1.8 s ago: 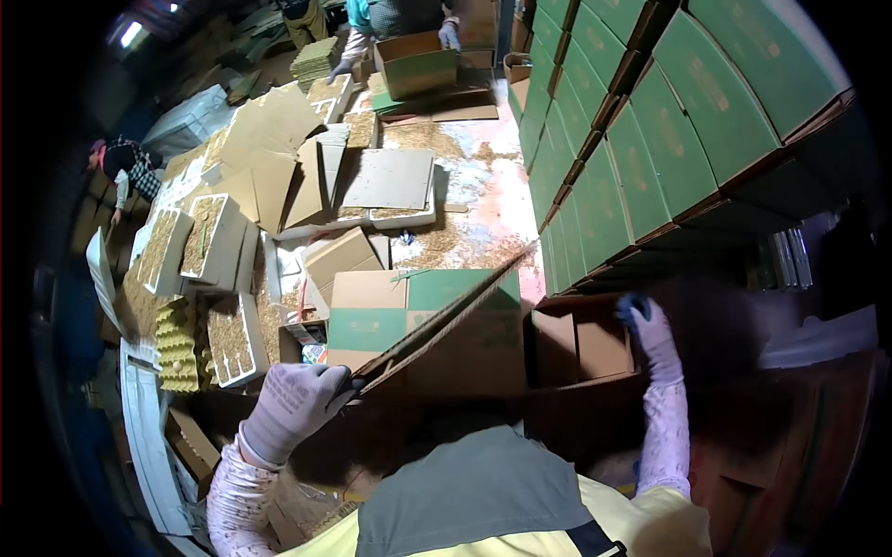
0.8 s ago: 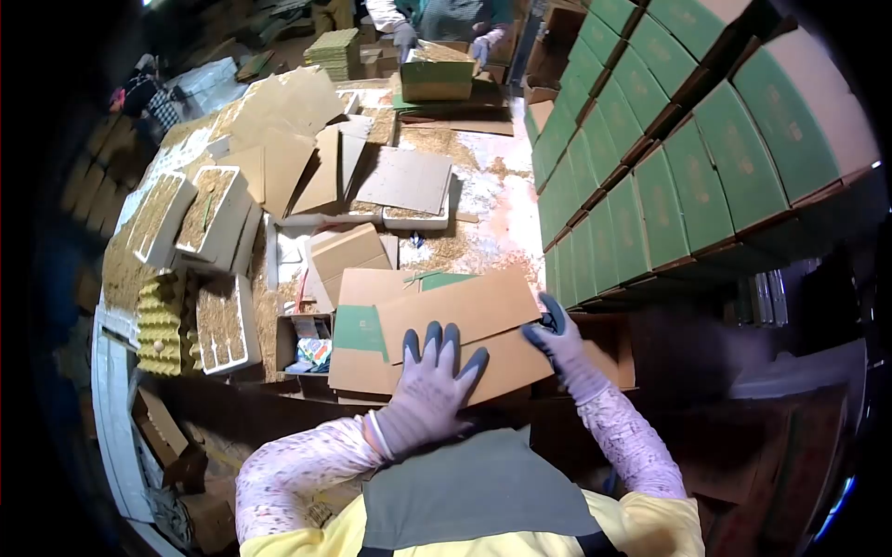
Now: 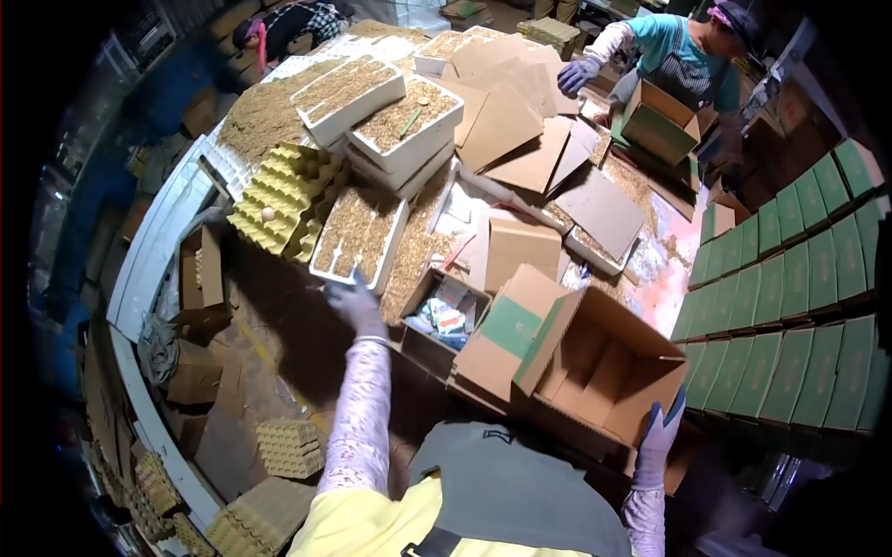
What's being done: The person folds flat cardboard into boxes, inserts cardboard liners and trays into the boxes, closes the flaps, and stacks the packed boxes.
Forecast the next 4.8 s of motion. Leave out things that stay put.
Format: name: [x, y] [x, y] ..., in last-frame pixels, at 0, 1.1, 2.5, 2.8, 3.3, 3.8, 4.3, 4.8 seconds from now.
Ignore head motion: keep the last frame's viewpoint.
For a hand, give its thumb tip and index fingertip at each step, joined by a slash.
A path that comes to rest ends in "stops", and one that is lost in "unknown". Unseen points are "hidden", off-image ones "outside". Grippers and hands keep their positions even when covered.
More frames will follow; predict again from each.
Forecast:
green and brown cardboard box: [602, 365] [541, 397] [605, 369] [605, 369] [573, 338] [590, 349] [610, 378] [666, 463]
white foam tray of husks: [358, 237] [628, 347] [600, 358] [600, 358] hidden hidden hidden hidden
cardboard liner sheet: [523, 251] [523, 251] [529, 233] [600, 191] [597, 349] [606, 355] [640, 408] [679, 471]
small printed packet: hidden hidden [452, 293] [573, 310] hidden hidden hidden hidden
left hand: [365, 268]/[354, 277] [595, 338]/[598, 314] [446, 299]/[435, 292] [538, 306]/[547, 285] [520, 309]/[532, 294] [584, 304]/[574, 302] [581, 365]/[584, 360] [673, 448]/[669, 414]
right hand: [660, 404]/[678, 388] [660, 371]/[653, 359] [521, 214]/[523, 216] [658, 234]/[656, 213] [600, 378]/[597, 348] [652, 368]/[640, 366] [686, 423]/[669, 414] [683, 482]/[672, 479]

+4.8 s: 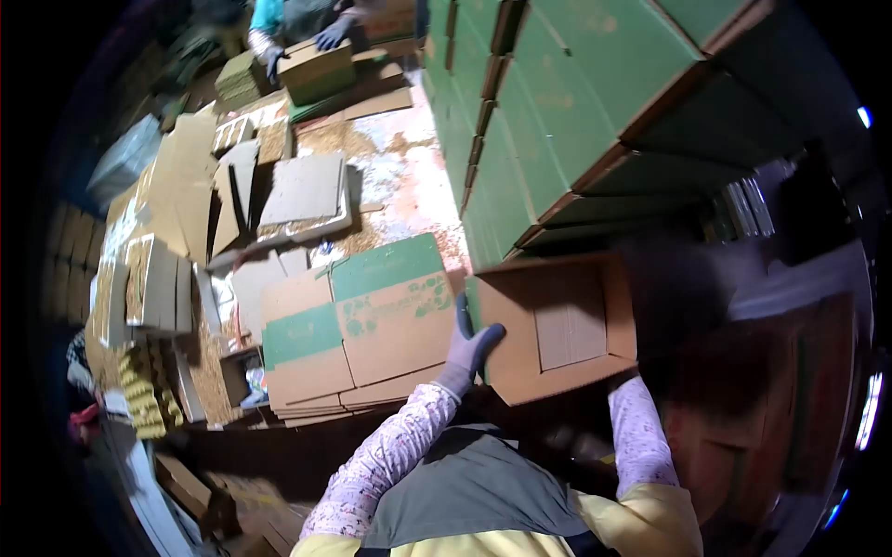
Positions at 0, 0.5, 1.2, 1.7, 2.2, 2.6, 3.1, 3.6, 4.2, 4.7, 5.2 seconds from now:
green and brown cardboard box: [555, 327] [545, 336] [518, 338] stops
green and brown cardboard box: [362, 323] [362, 323] [347, 329] [336, 350] [313, 383] [307, 366] [337, 348] [313, 340] [347, 327] [349, 328] [341, 382]
white foam tray of husks: [206, 373] [206, 373] [206, 373] [206, 373] [206, 373] [206, 373] [206, 373] [206, 373] [224, 377] [186, 379] [281, 310]
left hand: [498, 330]/[472, 297] [493, 338]/[469, 330] [330, 402]/[303, 355] [319, 433]/[307, 395] [265, 434]/[266, 410] [234, 385]/[231, 385] [311, 348]/[266, 279] [331, 436]/[328, 416] [224, 414]/[229, 427] [179, 422]/[180, 407] [214, 350]/[215, 321]
right hand: [608, 321]/[596, 326] [615, 320]/[600, 321] [660, 327]/[656, 314] [410, 290]/[405, 250] [322, 249]/[351, 257] [327, 307]/[338, 300] [403, 368]/[409, 310] [352, 400]/[356, 380] [373, 310]/[390, 281] [380, 291]/[389, 273] [369, 277]/[363, 268]

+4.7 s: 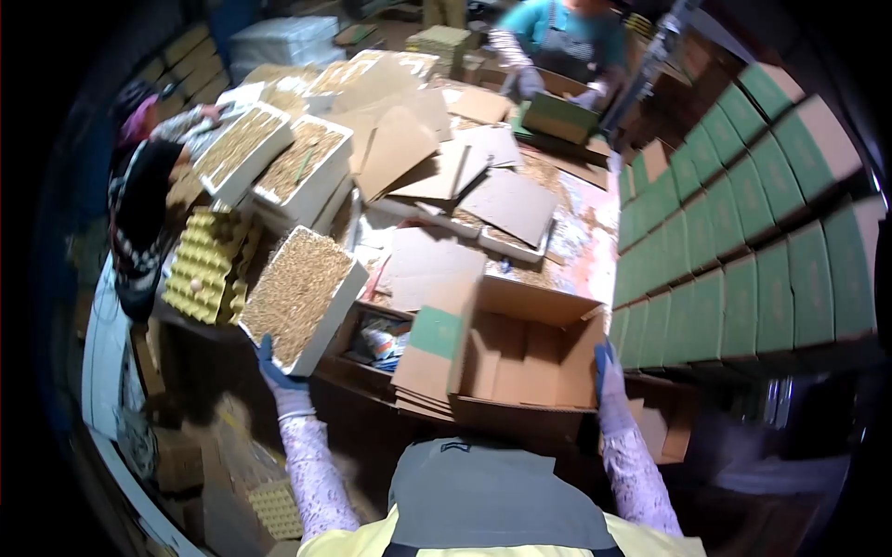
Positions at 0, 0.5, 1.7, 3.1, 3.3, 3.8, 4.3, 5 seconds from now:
green and brown cardboard box: [659, 418] [659, 418] [659, 418] [659, 418] [659, 418] [659, 418] [675, 428] hidden
green and brown cardboard box: [530, 355] [492, 395] [518, 350] [518, 350] [518, 350] [520, 350] [630, 406] [664, 421]
white foam tray of husks: [302, 297] [543, 323] [503, 345] [503, 345] hidden hidden hidden hidden
cardboard liner sheet: [429, 267] [429, 267] [427, 263] [526, 174] [517, 332] [533, 350] [658, 430] [685, 434]
left hand: [269, 336]/[273, 319] [477, 323]/[475, 292] [376, 329]/[373, 325] [364, 310]/[362, 302] [452, 330]/[451, 305] [481, 330]/[445, 308] [583, 397]/[584, 386] [606, 428]/[600, 387]
right hand: [598, 347]/[598, 334] [588, 330]/[578, 318] [443, 274]/[458, 265] [571, 240]/[573, 206] [523, 387]/[522, 348] [598, 337]/[602, 328] [711, 431]/[711, 432] [704, 441]/[699, 438]

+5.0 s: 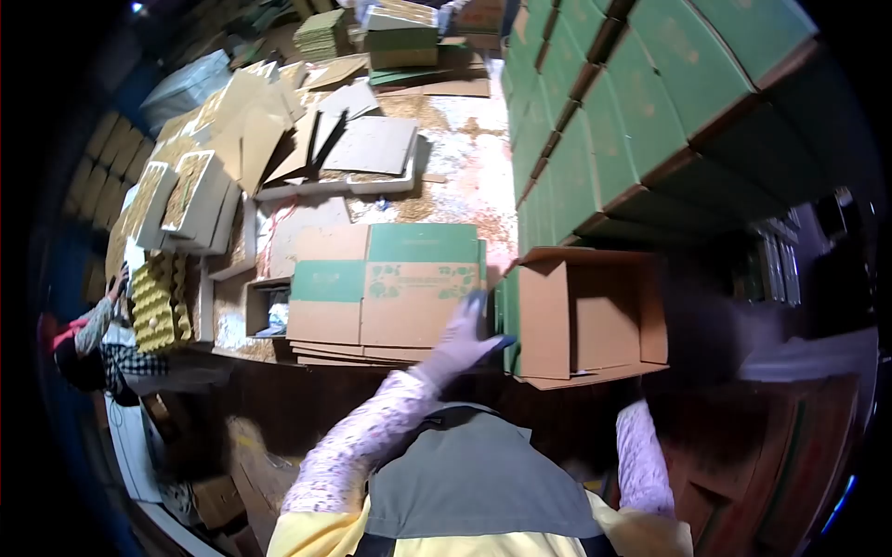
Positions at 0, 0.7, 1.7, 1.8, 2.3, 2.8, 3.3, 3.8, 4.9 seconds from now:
green and brown cardboard box: [387, 285] [396, 317] [399, 295] [391, 266] [407, 278] [403, 278] [403, 284] [392, 343] [394, 279]
white foam tray of husks: [148, 203] [148, 203] [148, 203] [148, 203] [148, 203] [146, 208] [166, 213] [355, 245] [319, 272]
left hand: [496, 339]/[476, 292] [299, 321]/[297, 311] [354, 353]/[349, 290] [327, 332]/[316, 280] [299, 280]/[285, 244] [141, 239]/[147, 235] [149, 250]/[163, 233] [288, 234]/[312, 238] [273, 303]/[269, 297]
right hand: [669, 335]/[664, 332] [407, 231]/[428, 253] [447, 302]/[463, 277] [425, 308]/[433, 283] [411, 278]/[432, 234] [427, 263]/[453, 234] [433, 253]/[456, 233] [459, 257]/[454, 247] [310, 221]/[304, 201]

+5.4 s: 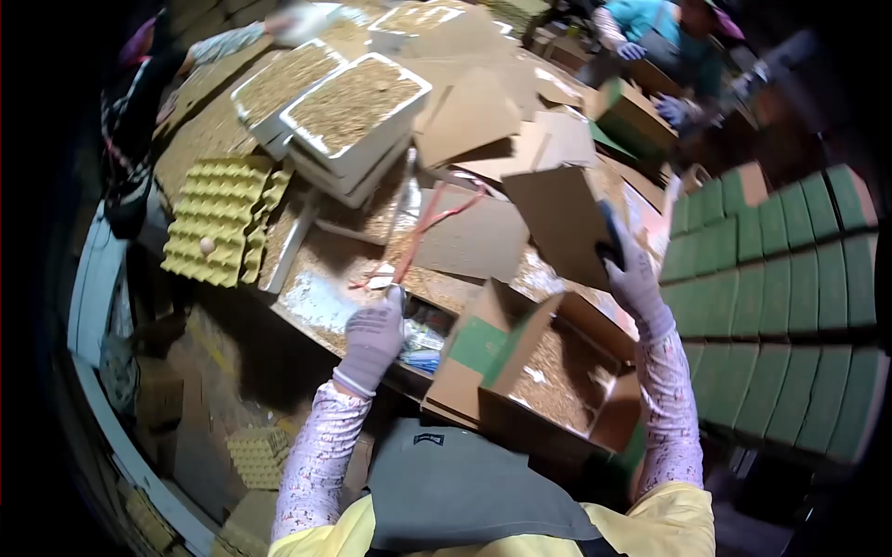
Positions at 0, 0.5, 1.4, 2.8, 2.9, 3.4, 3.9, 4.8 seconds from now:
green and brown cardboard box: [634, 448] [634, 448] [661, 451] [644, 450] stops
green and brown cardboard box: [560, 376] [563, 368] [653, 440] [689, 473] stops
green and brown cardboard box: [477, 348] [477, 348] [477, 348] [591, 426] [573, 412] [549, 384] [582, 405] [560, 396]
cardboard liner sheet: [564, 223] [594, 389] [678, 475] [697, 492] [697, 492] [697, 492] [697, 492] hidden
left hand: [402, 310]/[398, 297] [517, 317]/[519, 304] [633, 439]/[633, 431] [568, 494]/[571, 483] [570, 456]/[563, 446] [552, 410]/[549, 389] [626, 423]/[625, 367] [518, 299]/[490, 248]
right hand: [608, 254]/[611, 215] [573, 405]/[578, 374] [726, 475]/[727, 473] [665, 419]/[658, 431] [661, 398]/[657, 416] [586, 445]/[588, 418] [630, 434]/[652, 411] [616, 426]/[646, 398]

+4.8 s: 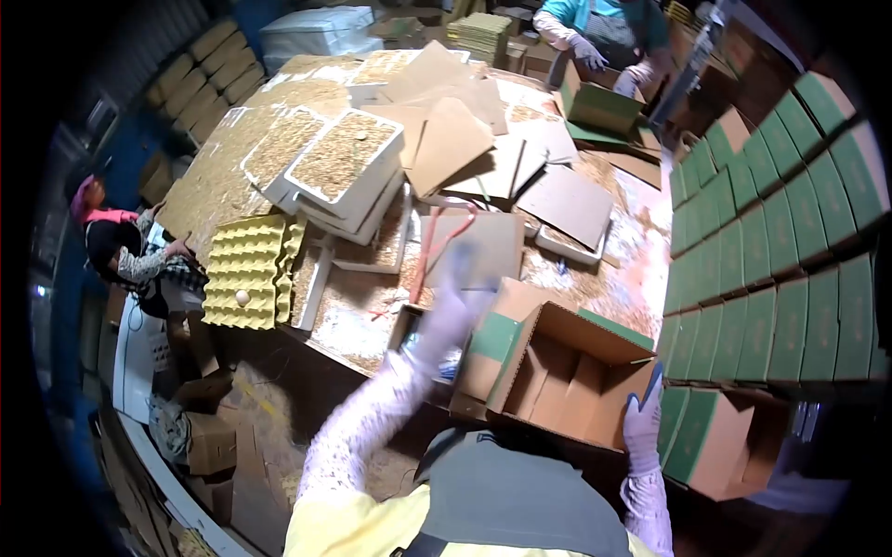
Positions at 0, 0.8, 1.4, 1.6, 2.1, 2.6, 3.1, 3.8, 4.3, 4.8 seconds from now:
green and brown cardboard box: [574, 379] [564, 366] [528, 408] [556, 365] [554, 366] [554, 366] [554, 366] [548, 358] [561, 361] [689, 395]
white foam tray of husks with a green leaf: [344, 157] [372, 202] [582, 357] [554, 367] [554, 367] [554, 367] [554, 367] hidden hidden hidden
cardboard liner sheet: [477, 248] [477, 248] [477, 248] [477, 248] [473, 247] [478, 238] [695, 242] [538, 365] [562, 366] [698, 401]
left hand: [495, 285]/[466, 248] [325, 227]/[344, 217] [553, 364]/[543, 337] [518, 379]/[501, 361] [409, 340]/[397, 327] [434, 331]/[432, 331] [423, 335]/[407, 338] [474, 326]/[481, 314] [531, 372]/[531, 352] [650, 452]/[656, 442]
right hand: [634, 399]/[659, 365] [631, 363]/[638, 351] [633, 355]/[626, 345] [640, 366]/[639, 349] [519, 247]/[516, 215] [515, 240]/[517, 226] [714, 326]/[723, 294] [567, 400]/[555, 379] [607, 393]/[614, 384] [752, 481]/[755, 466]

